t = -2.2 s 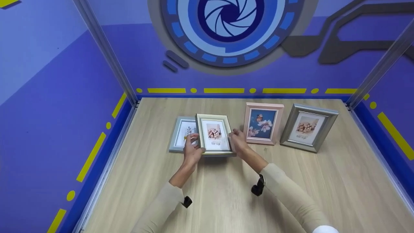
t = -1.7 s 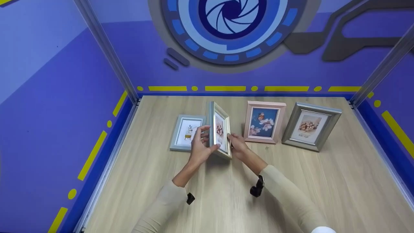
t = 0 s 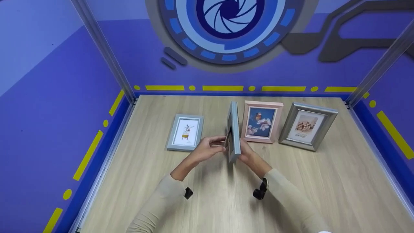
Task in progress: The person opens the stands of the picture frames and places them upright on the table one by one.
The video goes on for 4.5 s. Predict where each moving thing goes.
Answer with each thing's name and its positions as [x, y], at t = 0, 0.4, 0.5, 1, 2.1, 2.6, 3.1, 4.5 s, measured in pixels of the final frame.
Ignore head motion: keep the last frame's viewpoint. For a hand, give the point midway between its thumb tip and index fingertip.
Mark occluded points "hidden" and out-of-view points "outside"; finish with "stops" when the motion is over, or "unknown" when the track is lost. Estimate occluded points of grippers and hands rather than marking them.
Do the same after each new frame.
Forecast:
gold picture frame with bouquet print: [234, 131] [235, 132] [234, 132] [233, 131] [220, 130] [218, 126] [222, 121] [221, 122]
left hand: [227, 145] [221, 143] [220, 142] [220, 136] [208, 139] [206, 136] [209, 132] [208, 131]

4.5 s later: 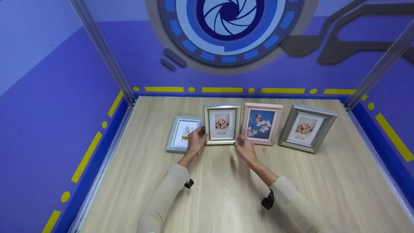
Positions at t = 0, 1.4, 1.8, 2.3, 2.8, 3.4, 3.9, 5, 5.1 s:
light blue picture frame with plant print: [184, 134] [183, 138] [184, 141] [181, 143] [188, 143] [221, 145] [236, 142] [245, 141] [245, 141]
left hand: [208, 133] [173, 149] [172, 152] [169, 155] [176, 158] [206, 156] [226, 153] [242, 157] [241, 157]
right hand: [237, 141] [195, 146] [199, 143] [200, 142] [207, 143] [239, 145] [250, 141] [239, 150] [238, 150]

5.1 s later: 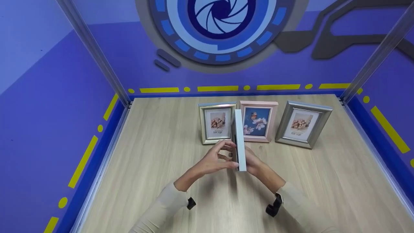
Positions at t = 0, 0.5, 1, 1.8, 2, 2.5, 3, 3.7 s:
light blue picture frame with plant print: [240, 140] [238, 139] [242, 140] [230, 145] [227, 145] [213, 147] [193, 144] [180, 130]
left hand: [237, 156] [231, 154] [222, 151] [222, 151] [218, 152] [201, 152] [182, 150] [169, 139]
right hand: [235, 148] [237, 147] [237, 148] [238, 143] [239, 142] [229, 145] [214, 143] [197, 133]

